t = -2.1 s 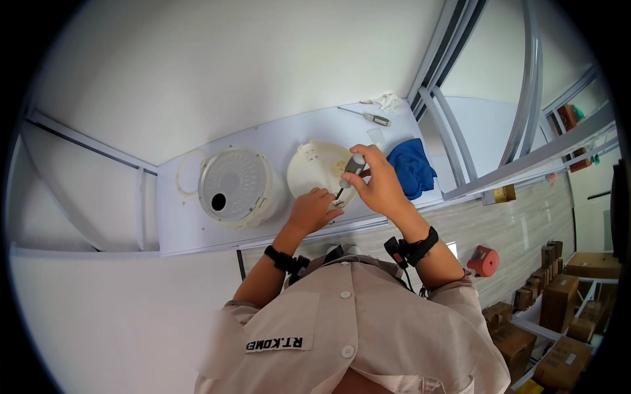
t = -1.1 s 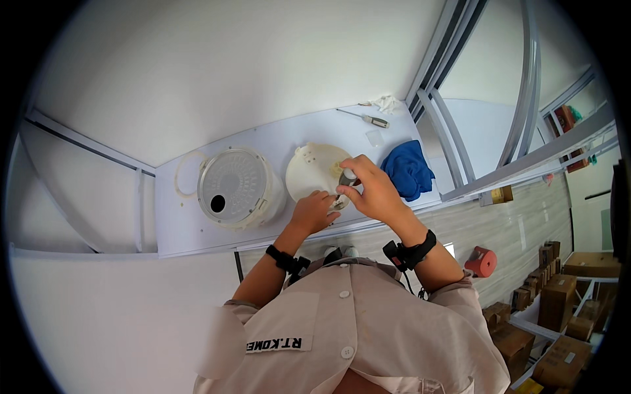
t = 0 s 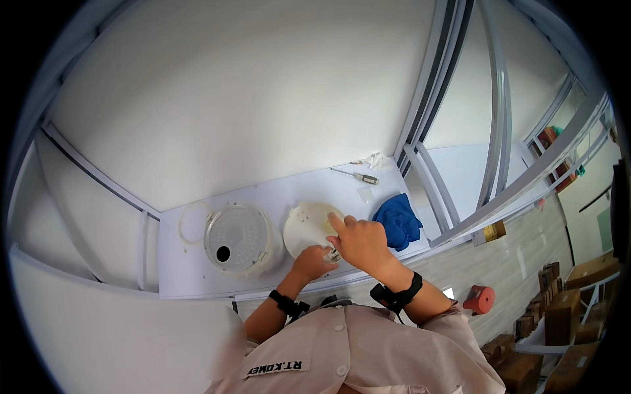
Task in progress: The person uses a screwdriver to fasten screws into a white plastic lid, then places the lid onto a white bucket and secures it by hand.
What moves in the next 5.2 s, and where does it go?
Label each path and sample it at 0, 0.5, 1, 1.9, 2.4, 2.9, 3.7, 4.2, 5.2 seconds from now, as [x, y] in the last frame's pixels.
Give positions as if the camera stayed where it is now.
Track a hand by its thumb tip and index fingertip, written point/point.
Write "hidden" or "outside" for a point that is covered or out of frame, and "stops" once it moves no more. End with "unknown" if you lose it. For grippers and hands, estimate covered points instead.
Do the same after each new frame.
right hand: [338, 241]/[337, 219] [339, 244]/[336, 228] [336, 248]/[344, 229] [345, 240]/[343, 221] [334, 250]/[328, 226] [332, 246]/[339, 225] [330, 244]/[340, 225] [335, 248]/[343, 228] [342, 242]/[346, 230]

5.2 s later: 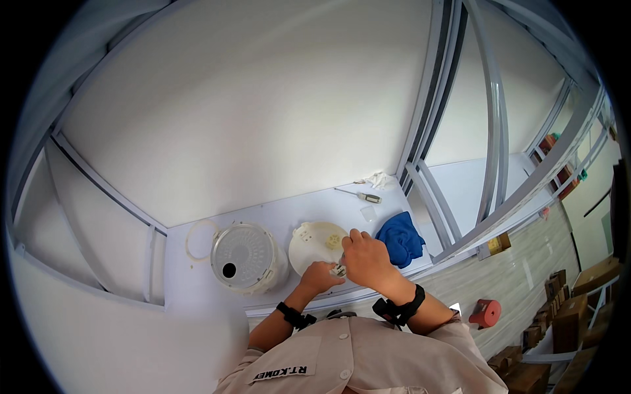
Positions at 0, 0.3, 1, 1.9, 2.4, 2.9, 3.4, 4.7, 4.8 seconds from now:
grey-handled screwdriver: [343, 259] [341, 262] hidden [367, 243] [372, 251] [374, 245] [371, 245] [364, 249] [364, 248]
left hand: [343, 283]/[334, 266] [342, 284]/[335, 267] [344, 281]/[337, 270] [320, 263]/[325, 250] [325, 262]/[331, 254] [337, 261]/[339, 253] [337, 263]/[339, 254] [332, 262]/[334, 253] [332, 261]/[333, 252]
right hand: [345, 260]/[350, 249] [341, 260]/[346, 252] [331, 259]/[343, 253] [356, 244]/[366, 237] [369, 249]/[375, 242] [379, 240]/[384, 235] [374, 239]/[379, 234] [374, 249]/[375, 237] [374, 249]/[375, 237]

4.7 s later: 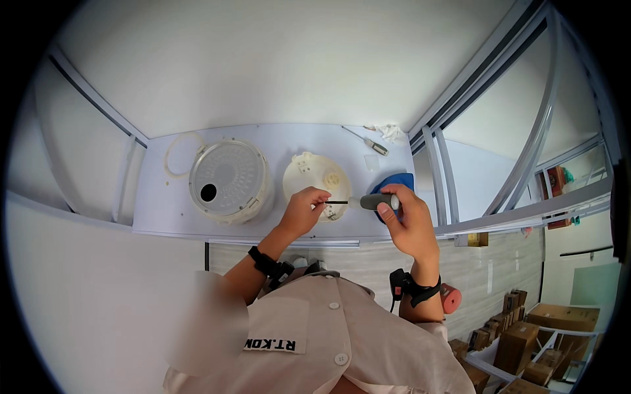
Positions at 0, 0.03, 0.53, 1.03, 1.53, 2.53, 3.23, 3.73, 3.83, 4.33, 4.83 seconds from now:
grey-handled screwdriver: [369, 202] [369, 202] [364, 203] [355, 203] [347, 203] [345, 204] [339, 204] [347, 200] stops
left hand: [323, 204]/[327, 195] [323, 203]/[326, 194] [325, 210]/[323, 199] [330, 227]/[325, 205] [334, 227]/[326, 207] [335, 228]/[327, 208] [340, 222]/[330, 208] stops
right hand: [381, 206]/[385, 193] [380, 206]/[384, 193] [372, 206]/[378, 194] [358, 205]/[365, 193] [350, 206]/[356, 194] [345, 209]/[352, 196] [334, 207]/[343, 185] [341, 199]/[352, 178] [342, 201]/[354, 180] [345, 199]/[356, 183] [341, 203]/[352, 183]

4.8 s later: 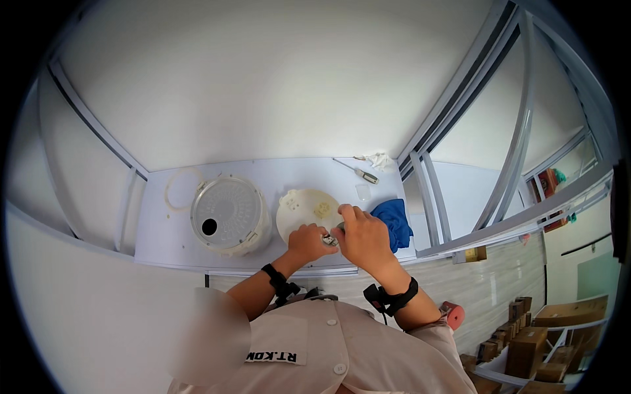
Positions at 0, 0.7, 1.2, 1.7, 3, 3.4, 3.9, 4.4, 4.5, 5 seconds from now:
grey-handled screwdriver: [340, 230] [348, 228] [346, 226] [349, 235] [365, 228] [357, 229] [354, 229] [356, 232] [357, 230] [348, 227]
white plastic lid with handle: [310, 221] [311, 219] [311, 219] [323, 228] [319, 223] [319, 222] [319, 222] [317, 221] stops
left hand: [335, 251]/[325, 238] [335, 250]/[326, 239] [338, 253]/[328, 239] [347, 256]/[336, 251] [346, 252]/[334, 242] [345, 251]/[333, 242] [346, 251]/[334, 243] [342, 254]/[333, 242] [342, 252]/[333, 243] [337, 242]/[329, 244]
right hand: [334, 233]/[344, 214] [342, 232]/[353, 217] [342, 229]/[354, 220] [341, 241]/[349, 226] [355, 233]/[359, 214] [348, 230]/[355, 223] [342, 228]/[353, 226] [350, 240]/[357, 229] [349, 240]/[355, 229] [336, 237]/[344, 226]

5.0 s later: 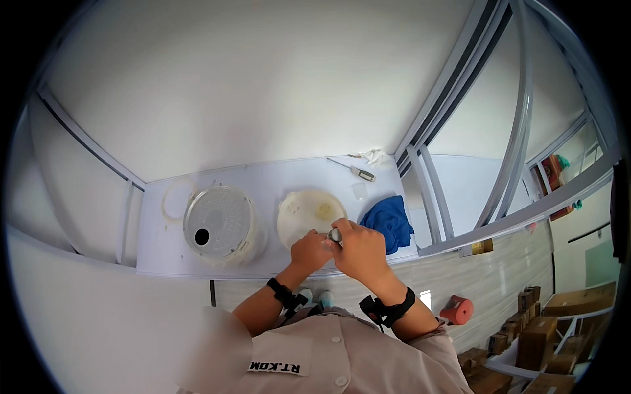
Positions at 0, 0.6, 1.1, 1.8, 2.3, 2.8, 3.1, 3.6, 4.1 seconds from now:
grey-handled screwdriver: [335, 235] [363, 210] [378, 211] [348, 216] [329, 220] stops
white plastic lid with handle: [312, 221] [312, 222] [310, 218] [314, 210] [315, 215] [293, 203] [289, 203] [290, 195] [287, 204]
left hand: [334, 245]/[326, 247] [327, 257]/[328, 241] [320, 249]/[324, 239] [318, 252]/[326, 241] [306, 249]/[306, 238] [267, 237]/[269, 219] [273, 244]/[266, 227] [212, 257]/[201, 237] [218, 254]/[199, 228]
right hand: [330, 242]/[337, 230] [366, 216]/[381, 208] [380, 222]/[393, 218] [333, 231]/[337, 214] [327, 228]/[335, 209] [330, 217]/[325, 191] [320, 206]/[323, 181] [306, 197]/[315, 178] [296, 209]/[295, 198]

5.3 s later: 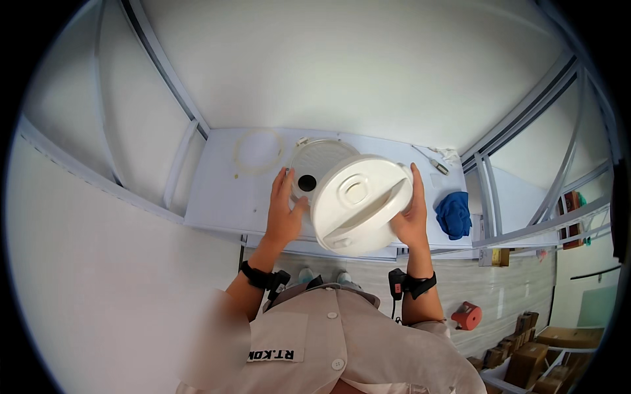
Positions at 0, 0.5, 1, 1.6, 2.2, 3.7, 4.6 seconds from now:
white plastic lid with handle: [361, 205] [356, 207] [338, 192] [334, 181] [327, 170] stops
left hand: [304, 198]/[292, 170] [299, 187]/[293, 159] [301, 185]/[287, 165] [314, 202]/[283, 177] [329, 216]/[280, 170] [301, 183]/[279, 166] [306, 184]/[277, 169]
right hand: [387, 203]/[412, 166] [381, 199]/[405, 152] [363, 179]/[385, 144] [358, 190]/[380, 161] [353, 175]/[365, 151] [344, 179]/[353, 154] [343, 177]/[352, 155]

